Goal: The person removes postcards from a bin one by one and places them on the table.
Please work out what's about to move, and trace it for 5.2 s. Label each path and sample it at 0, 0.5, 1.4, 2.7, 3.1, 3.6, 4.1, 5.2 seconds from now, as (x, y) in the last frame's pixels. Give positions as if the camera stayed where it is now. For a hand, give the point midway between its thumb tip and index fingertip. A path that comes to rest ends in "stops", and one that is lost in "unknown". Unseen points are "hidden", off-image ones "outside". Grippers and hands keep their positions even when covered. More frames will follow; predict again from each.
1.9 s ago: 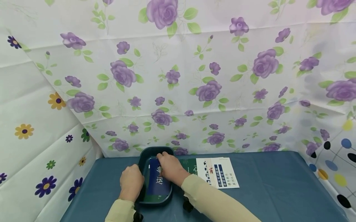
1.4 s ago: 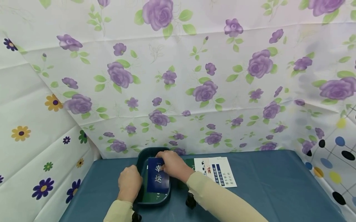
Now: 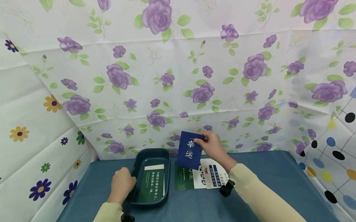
blue postcard reading 幸运: (190, 150) (205, 156) (224, 167) (226, 172) stops
right hand: (192, 137) (203, 141) (220, 153) (222, 158) (221, 159) (223, 159) (223, 160) (217, 152)

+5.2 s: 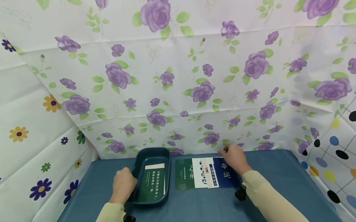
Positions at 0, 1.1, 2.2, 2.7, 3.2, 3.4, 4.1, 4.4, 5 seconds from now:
right hand: (218, 151) (185, 147) (150, 167) (148, 173) (152, 177) (152, 179) (152, 178) (152, 174) (153, 171)

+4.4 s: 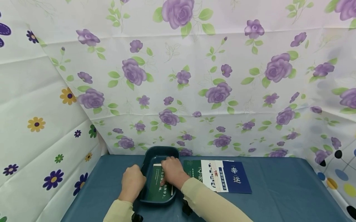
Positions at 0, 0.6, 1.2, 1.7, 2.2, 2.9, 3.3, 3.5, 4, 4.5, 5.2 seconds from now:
green postcard with columns of small white text: (160, 183) (161, 181) (163, 179) (165, 174) (167, 163) (183, 152) (196, 151) (201, 149) (214, 149) (225, 156) (244, 169)
right hand: (160, 173) (161, 170) (163, 169) (164, 160) (168, 155) (187, 150) (196, 143) (202, 139) (216, 136) (225, 143) (243, 154)

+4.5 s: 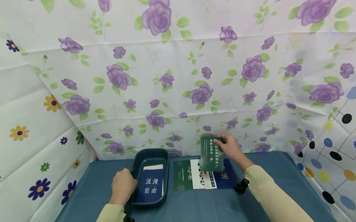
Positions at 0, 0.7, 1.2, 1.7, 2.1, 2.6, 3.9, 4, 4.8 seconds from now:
green postcard with columns of small white text: (212, 154) (230, 165) (234, 172) (232, 171) (230, 171) stops
right hand: (211, 141) (229, 151) (232, 157) (226, 156) (226, 156) (226, 156) (223, 151) (220, 150) (180, 142)

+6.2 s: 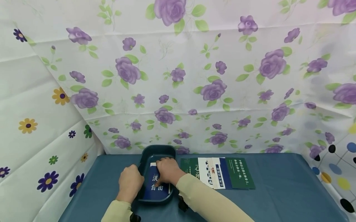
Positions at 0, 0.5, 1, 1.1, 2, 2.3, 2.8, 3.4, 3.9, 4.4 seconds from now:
blue postcard reading 浪漫自由: (157, 183) (158, 182) (158, 180) (158, 180) (160, 178) (161, 176) (162, 169) (167, 158) (184, 156) (207, 155)
right hand: (155, 172) (156, 171) (157, 168) (157, 168) (156, 166) (156, 162) (161, 158) (168, 145) (183, 138) (204, 138)

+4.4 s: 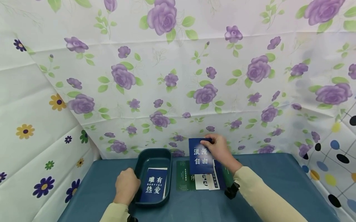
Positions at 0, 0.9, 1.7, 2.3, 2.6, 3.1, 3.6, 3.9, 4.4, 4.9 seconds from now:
blue postcard reading 浪漫自由: (201, 156) (232, 160) (244, 172) (243, 173) stops
right hand: (198, 140) (227, 143) (237, 157) (237, 160) (236, 160) (236, 160) (236, 159) (236, 159) (236, 159) (225, 148)

